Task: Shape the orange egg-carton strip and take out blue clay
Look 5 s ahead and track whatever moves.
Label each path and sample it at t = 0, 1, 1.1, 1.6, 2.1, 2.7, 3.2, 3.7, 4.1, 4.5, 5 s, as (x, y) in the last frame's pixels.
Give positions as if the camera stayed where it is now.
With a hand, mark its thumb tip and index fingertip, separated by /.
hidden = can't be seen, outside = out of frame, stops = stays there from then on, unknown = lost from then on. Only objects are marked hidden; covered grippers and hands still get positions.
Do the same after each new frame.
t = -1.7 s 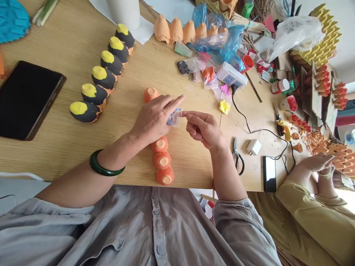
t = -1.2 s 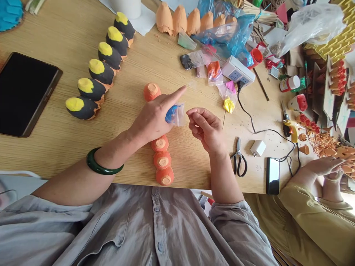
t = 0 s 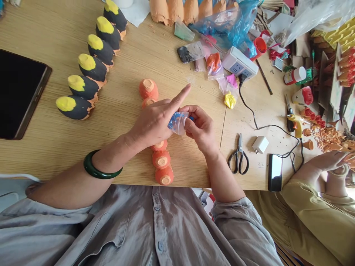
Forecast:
small clear bag of blue clay: (177, 122) (174, 113) (174, 114) (177, 119) (181, 122) (182, 121) (176, 116) (175, 117) (178, 118) (180, 118) (175, 111)
small piece of blue clay: (191, 117) hidden hidden (198, 121) (198, 121) (196, 120) (195, 120) (193, 120) hidden hidden hidden
left hand: (178, 120)/(189, 88) (171, 107)/(184, 73) (174, 106)/(184, 75) (181, 112)/(185, 84) (182, 116)/(187, 88) (184, 117)/(190, 90) (182, 110)/(182, 81) (179, 112)/(184, 77) (179, 110)/(187, 81) (187, 121)/(198, 89) (183, 109)/(190, 100)
right hand: (179, 115)/(180, 113) (181, 112)/(180, 115) (181, 114)/(178, 115) (179, 112)/(178, 115) (180, 113)/(183, 116) (180, 110)/(184, 116) (175, 112)/(179, 114) (174, 114)/(177, 117) (190, 100)/(183, 118) (187, 105)/(186, 118) (192, 99)/(193, 115)

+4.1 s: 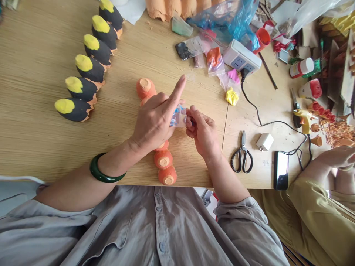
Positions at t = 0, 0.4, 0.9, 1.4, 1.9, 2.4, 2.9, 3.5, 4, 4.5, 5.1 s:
small clear bag of blue clay: (178, 117) (180, 117) (175, 110) (175, 111) (176, 112) (176, 113) (175, 110) (172, 106) stops
small piece of blue clay: hidden hidden hidden hidden hidden hidden hidden (204, 103) hidden hidden (203, 113)
left hand: (178, 109)/(186, 78) (187, 120)/(198, 85) (182, 107)/(190, 98) (182, 109)/(190, 100) (180, 109)/(196, 105) (182, 110)/(195, 106) (181, 107)/(189, 98) (177, 101)/(186, 96) (182, 104)/(186, 95) stops
right hand: (189, 98)/(183, 117) (186, 104)/(186, 116) (191, 97)/(193, 113) (186, 101)/(198, 114) (185, 107)/(195, 115) (181, 108)/(191, 119) (188, 101)/(195, 114) (199, 99)/(197, 97) (201, 110)/(203, 101) (200, 114)/(204, 104) (201, 111)/(204, 97)

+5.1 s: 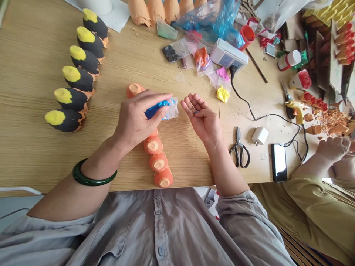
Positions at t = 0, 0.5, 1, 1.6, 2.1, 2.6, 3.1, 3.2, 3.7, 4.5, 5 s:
small piece of blue clay: (195, 112) (196, 108) (190, 103) (192, 106) (190, 107) (192, 106) (189, 106) (188, 106) (197, 108) (196, 105) (199, 109)
right hand: (193, 111)/(194, 97) (194, 89)/(187, 101) (187, 99)/(184, 101) (189, 89)/(184, 104) (187, 100)/(186, 102) (190, 90)/(188, 107) (186, 95)/(184, 102) (186, 95)/(184, 102) (189, 97)/(193, 108) (189, 88)/(193, 107) (189, 92)/(197, 108)

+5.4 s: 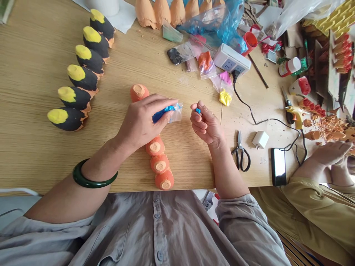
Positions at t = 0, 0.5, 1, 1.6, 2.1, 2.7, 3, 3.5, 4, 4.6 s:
small clear bag of blue clay: (169, 112) (169, 112) (170, 114) (171, 114) (178, 110) (182, 106) (177, 104) (183, 108) (180, 107) (177, 111)
small piece of blue clay: (198, 111) (193, 106) hidden hidden (190, 124) (193, 121) (191, 122) (188, 123) (191, 119) (196, 124)
left hand: (169, 109)/(180, 102) (172, 111)/(182, 103) (176, 111)/(184, 105) (177, 110)/(181, 100) (180, 116)/(180, 108) (172, 110)/(182, 111) (181, 115)/(177, 110) (179, 116)/(181, 111) (175, 110)/(182, 112) (169, 112)/(174, 114)
right hand: (194, 95)/(193, 106) (190, 100)/(192, 103) (187, 111)/(188, 108) (181, 103)/(186, 119) (177, 115)/(181, 125) (181, 113)/(183, 118) (178, 112)/(182, 117) (173, 114)/(180, 120) (182, 112)/(181, 106) (184, 118)/(177, 120)

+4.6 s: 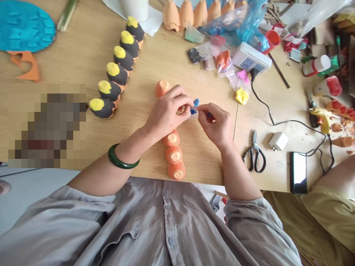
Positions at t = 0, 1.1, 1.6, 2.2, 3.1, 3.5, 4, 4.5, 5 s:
small clear bag of blue clay: (195, 106) (195, 117) (195, 108) (198, 109) (199, 110) (198, 108) (200, 102) stops
small piece of blue clay: (212, 119) hidden (219, 102) hidden hidden hidden (215, 102) (208, 111) (208, 116)
left hand: (187, 107)/(192, 110) (198, 108)/(193, 109) (193, 102)/(191, 100) (204, 105)/(196, 100) (204, 108)/(199, 99) (203, 104)/(198, 97) (200, 100)/(196, 97) (192, 101)/(198, 103) (189, 112)/(197, 102)
right hand: (201, 113)/(195, 115) (200, 112)/(200, 119) (213, 97)/(211, 98) (203, 108)/(199, 109) (215, 103)/(209, 103) (205, 108)/(199, 107) (218, 96)/(214, 99) (193, 109)/(195, 112) (198, 107)/(197, 113)

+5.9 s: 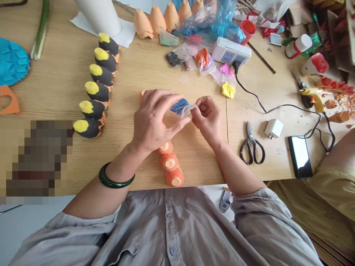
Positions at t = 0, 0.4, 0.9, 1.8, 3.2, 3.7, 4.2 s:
small clear bag of blue clay: (182, 108) (179, 115) (174, 109) (176, 117) (172, 112) stops
small piece of blue clay: hidden hidden (194, 101) hidden (189, 105) (189, 98) (197, 109)
left hand: (187, 116)/(184, 98) (169, 116)/(180, 96) (166, 114)/(172, 90) (176, 114)/(180, 91) (166, 115)/(177, 90) stops
right hand: (187, 101)/(196, 108) (185, 102)/(189, 107) (193, 98)/(194, 100) (172, 116)/(177, 112) (188, 99)/(188, 108) (188, 101)/(187, 101) (196, 92)/(196, 111)

